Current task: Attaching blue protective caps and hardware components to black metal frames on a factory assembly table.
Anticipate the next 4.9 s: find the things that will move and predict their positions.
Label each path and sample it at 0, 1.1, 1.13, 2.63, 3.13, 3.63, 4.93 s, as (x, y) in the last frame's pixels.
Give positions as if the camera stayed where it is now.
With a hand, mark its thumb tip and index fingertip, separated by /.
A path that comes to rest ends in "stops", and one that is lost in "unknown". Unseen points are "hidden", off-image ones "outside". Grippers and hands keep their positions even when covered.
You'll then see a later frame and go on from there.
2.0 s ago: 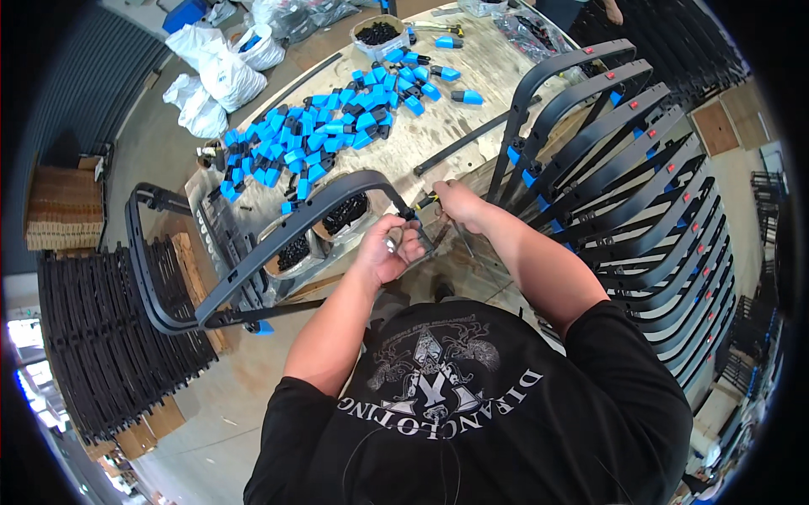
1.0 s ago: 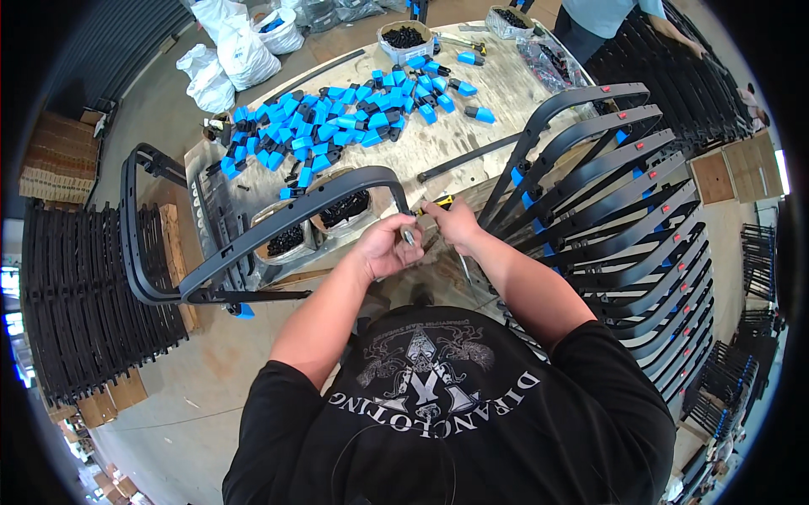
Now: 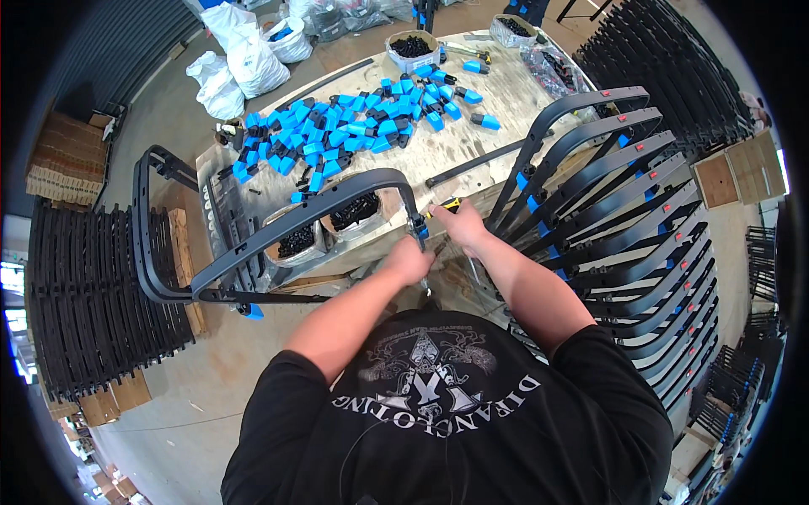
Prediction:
black U-shaped metal frame with blue caps: (296, 220) (296, 220) (296, 220) (296, 220) (283, 231) (299, 226) (283, 247)
yellow and black T-handle hex key: (449, 206) (443, 206) (443, 207) (454, 248) (347, 203) stops
silver ratchet wrench: (423, 278) (428, 275) (429, 277) (336, 217) stops
left hand: (424, 247)/(414, 253) (430, 248)/(417, 248) (430, 248)/(419, 248) (263, 333)/(262, 327) (262, 311)/(257, 306) (263, 300)/(255, 297) (259, 312)/(258, 322)
right hand: (429, 209)/(447, 209) (444, 246)/(454, 236) (444, 244)/(457, 232) (446, 249)/(450, 251) (382, 236)/(403, 226) (415, 225)/(440, 211) (412, 235)/(423, 239)

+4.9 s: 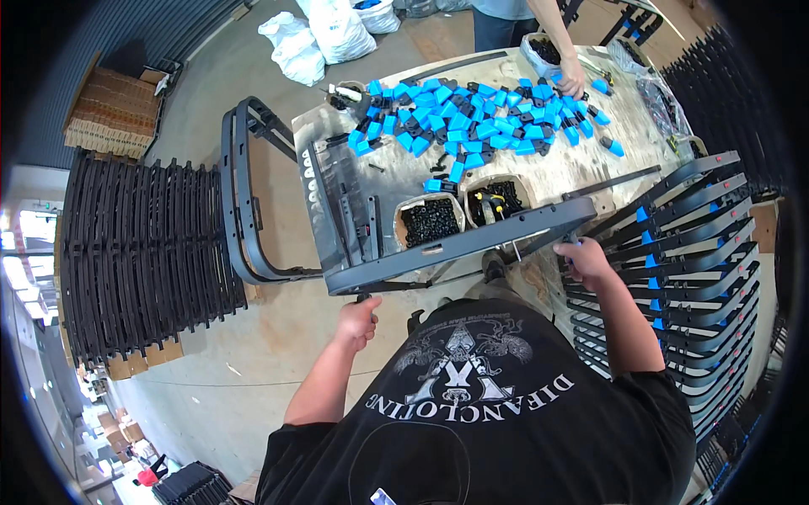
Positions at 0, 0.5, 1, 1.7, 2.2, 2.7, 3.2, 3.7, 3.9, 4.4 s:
black U-shaped metal frame with blue caps: (461, 245) (459, 238) (476, 237) (456, 238) (399, 267) (421, 247) (433, 261) (444, 248) stops
black latch with red button: hidden hidden hidden hidden hidden hidden hidden (360, 225) (357, 230) (412, 252)
left hand: (377, 299)/(372, 309) (381, 303)/(364, 295) (375, 308)/(367, 296) (380, 301)/(365, 293) (391, 304)/(366, 280) (387, 286)/(372, 274) (369, 304)/(359, 283) (362, 236)/(360, 222) (358, 236)/(356, 223) (414, 256)/(410, 243)
right hand: (557, 248)/(565, 254) (564, 247)/(574, 234) (554, 248)/(565, 228) (598, 197)/(605, 172) (339, 270)/(364, 267) (341, 232)/(369, 249) (422, 127)/(433, 122) (422, 162)/(429, 152) stops

